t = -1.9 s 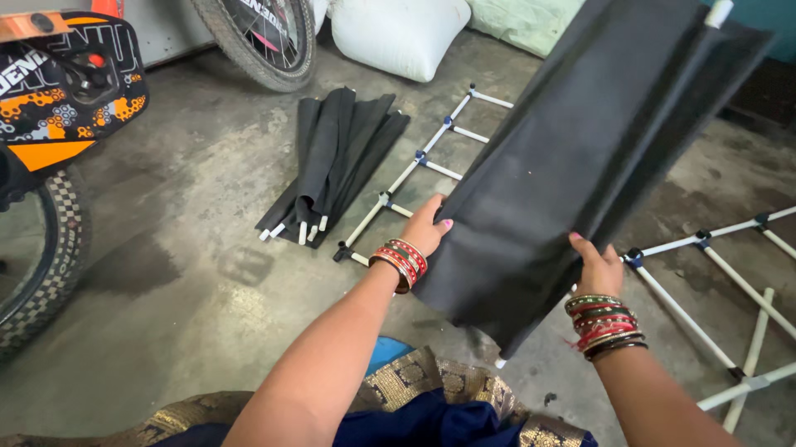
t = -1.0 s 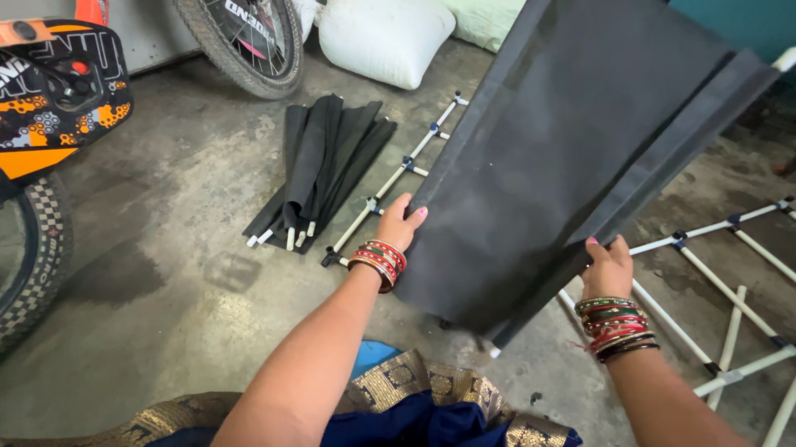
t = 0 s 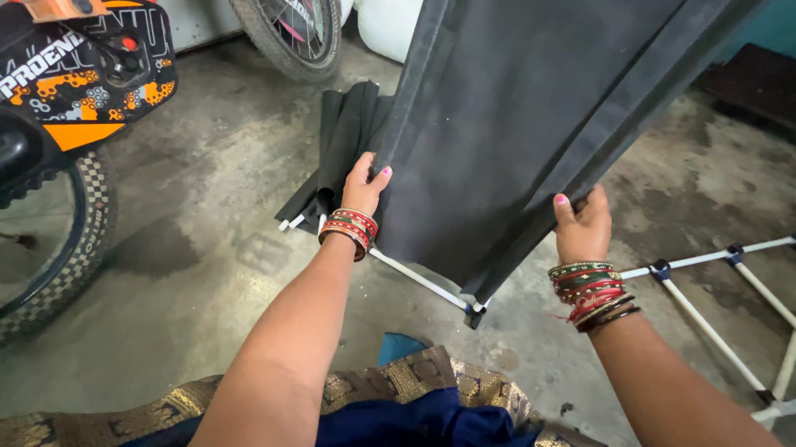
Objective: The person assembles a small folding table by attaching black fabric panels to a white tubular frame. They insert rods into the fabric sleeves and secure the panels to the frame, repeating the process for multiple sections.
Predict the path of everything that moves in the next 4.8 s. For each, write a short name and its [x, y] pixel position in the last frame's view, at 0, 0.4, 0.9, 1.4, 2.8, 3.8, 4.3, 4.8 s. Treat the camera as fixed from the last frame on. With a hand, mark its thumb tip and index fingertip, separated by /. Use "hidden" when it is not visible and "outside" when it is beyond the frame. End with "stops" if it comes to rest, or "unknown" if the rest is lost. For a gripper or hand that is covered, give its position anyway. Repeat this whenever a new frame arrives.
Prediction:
black fabric shelf panel with rods: [522, 118] [499, 128] [494, 134] [493, 134] [498, 136] [518, 131] [509, 130] [509, 135]
left hand: [389, 170]/[384, 160] [379, 175]/[377, 162] [376, 175]/[373, 165] [379, 178]/[362, 164] [378, 186]/[366, 169] stops
right hand: [558, 197]/[568, 183] [539, 195]/[550, 179] [533, 193]/[542, 176] [538, 195]/[550, 183] [536, 199]/[549, 189] [538, 213]/[555, 201] [532, 215]/[548, 210] [529, 212]/[547, 207]

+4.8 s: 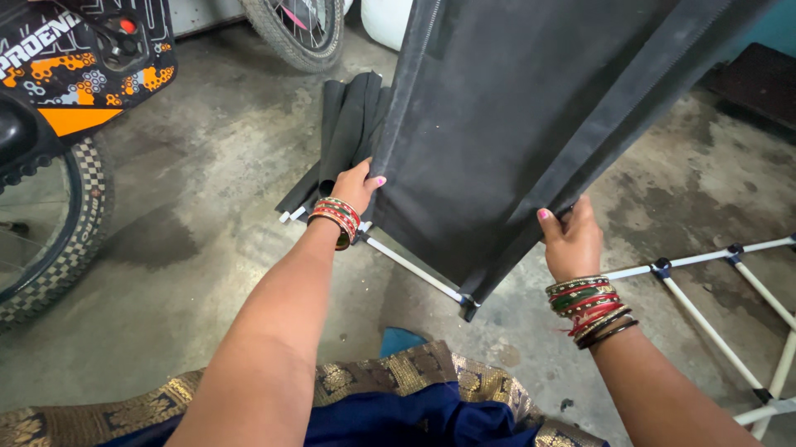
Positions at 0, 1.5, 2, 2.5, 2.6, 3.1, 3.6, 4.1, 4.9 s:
black fabric shelf panel with rods: [522, 130] [495, 126] [495, 127] [485, 130] [484, 132] [472, 127] [482, 136] [470, 137] [465, 142]
left hand: [383, 177]/[373, 156] [368, 183]/[360, 158] [364, 183]/[357, 157] [362, 183]/[359, 158] [361, 182]/[356, 159] [355, 180]/[350, 158] [364, 199]/[350, 177] [364, 197]/[354, 174] [364, 107]/[346, 88]
right hand: [541, 210]/[559, 206] [521, 208]/[539, 192] [521, 209]/[540, 189] [517, 208]/[535, 187] [517, 206]/[533, 190] [508, 205]/[527, 188] [528, 210]/[550, 204] [505, 226]/[523, 216] [505, 215]/[522, 209]

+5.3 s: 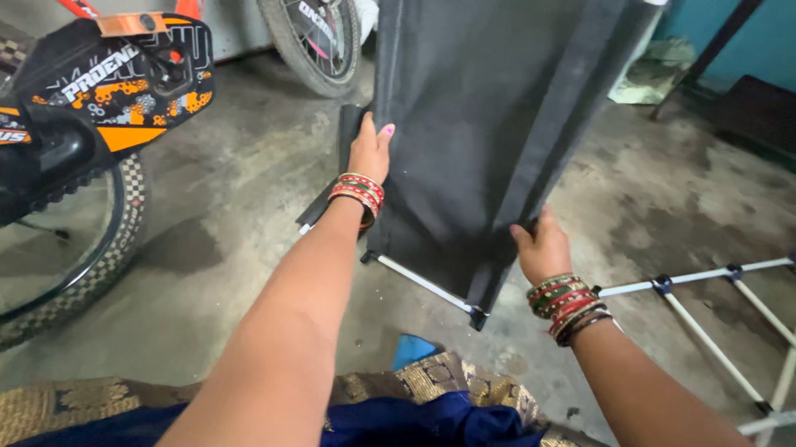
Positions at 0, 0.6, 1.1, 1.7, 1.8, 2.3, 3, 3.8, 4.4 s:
black fabric shelf panel with rods: [479, 143] [480, 138] [520, 149] [574, 151] [599, 150] [684, 204] [719, 272] [761, 342] outside
white tubular ladder frame: [424, 283] [424, 283] [424, 283] [424, 283] [424, 283] [497, 175] [543, 168] [596, 163] [629, 161]
left hand: [390, 123]/[368, 108] [389, 115]/[370, 96] [414, 129]/[400, 110] [389, 231]/[379, 217] [389, 250]/[375, 244] [381, 215]/[418, 222] [480, 199]/[483, 204] [570, 215]/[573, 222] [574, 282]/[559, 296]
right hand: [513, 228]/[531, 213] [530, 165]/[547, 141] [557, 210]/[579, 192] [622, 213]/[647, 203] [640, 218]/[669, 211] [738, 274]/[751, 266] outside [599, 223]/[597, 224] [688, 210]/[692, 222]

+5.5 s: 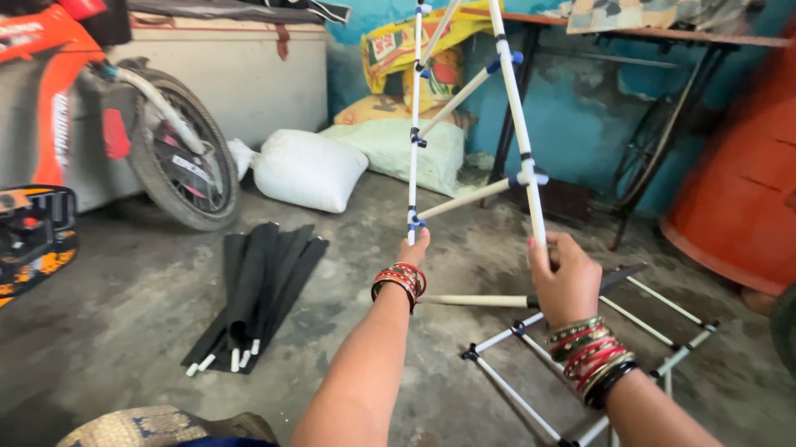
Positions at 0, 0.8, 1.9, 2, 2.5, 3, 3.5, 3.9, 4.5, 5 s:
black fabric shelf panel with rods: [609, 281] [443, 301] [426, 304] [420, 301] [411, 302] [411, 302] [413, 317] [418, 329] [420, 340] [423, 340]
white tubular ladder frame: [460, 106] [409, 162] [341, 232] [330, 222] [328, 216] [323, 214] [320, 214] [304, 216] [295, 214] [299, 280]
left hand: [424, 227]/[417, 242] [354, 232]/[356, 247] [316, 271]/[329, 273] [314, 278]/[327, 282] [333, 337]/[324, 308] [343, 328]/[327, 297] [342, 316]/[339, 314] [310, 319]/[315, 312] [297, 310]/[262, 311] [394, 332]/[373, 334]
right hand: [532, 241]/[538, 240] [434, 330]/[443, 327] [344, 359]/[352, 361] [336, 356]/[344, 360] [341, 351]/[344, 338] [457, 337]/[458, 326] [497, 354]/[498, 346] [502, 364]/[503, 357] [533, 377]/[534, 370] [601, 378]/[600, 370]

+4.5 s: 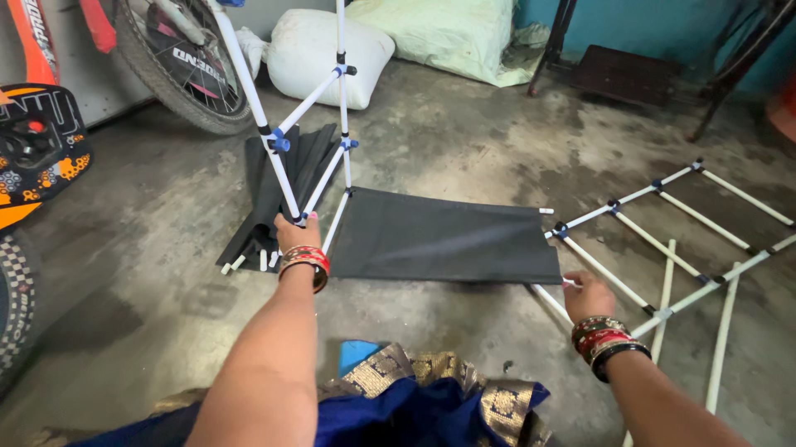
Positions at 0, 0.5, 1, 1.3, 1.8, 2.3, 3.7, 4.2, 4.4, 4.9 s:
white tubular ladder frame: [306, 107] [324, 182] stops
white tubular ladder frame: [659, 246] [659, 246] [659, 246] [659, 246] [659, 246] [668, 244] [789, 191] [750, 176] [752, 191] [759, 196]
left hand: [312, 214]/[277, 214] [409, 238]/[388, 238] [523, 222]/[497, 211] [549, 228]/[528, 214] [571, 271]/[565, 253] [569, 278]/[568, 262] [532, 279]/[536, 274] [540, 295]/[541, 290] [538, 298]/[545, 290] [527, 297]/[551, 287]
right hand: [565, 283]/[567, 275] [644, 289]/[646, 281] [685, 316]/[691, 318] [682, 308]/[696, 310] [681, 337]/[686, 328] [688, 290]/[680, 296] [783, 254]/[795, 252] [710, 245]/[722, 240] [699, 250]/[690, 257] [711, 245]/[688, 251]

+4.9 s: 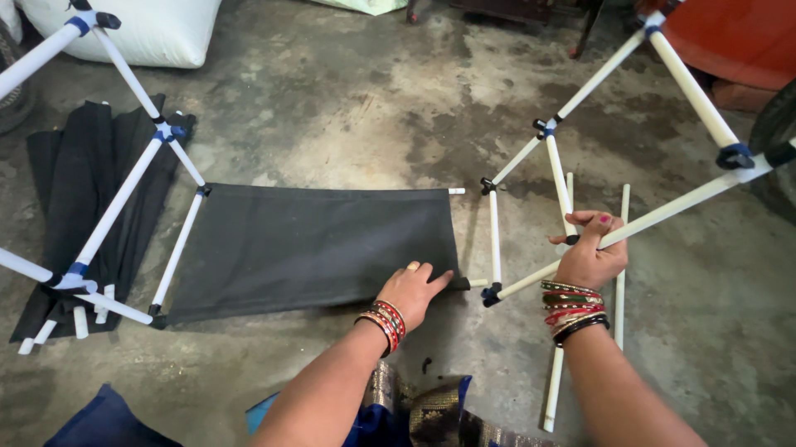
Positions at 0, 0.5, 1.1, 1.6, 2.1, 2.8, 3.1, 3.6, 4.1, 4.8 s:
white tubular ladder frame: [647, 130] [626, 132] [633, 132] [613, 129] [595, 134] [589, 133] [591, 129] stops
left hand: [421, 295]/[446, 276] [420, 298]/[432, 289] [423, 303]/[450, 287] [438, 299]/[458, 291] [443, 297]/[459, 291] [446, 298]/[464, 293] [446, 300]/[465, 294] [453, 307]/[456, 280] [456, 305]/[454, 280] [426, 194]/[427, 188]
right hand: [607, 211]/[583, 219] [575, 222]/[562, 225] [575, 237]/[562, 246] [551, 238]/[533, 257] [532, 236]/[526, 250] [531, 238]/[527, 245] [533, 235]/[529, 244] [536, 240]/[542, 246] [564, 262]/[554, 257] [494, 188]/[509, 154]

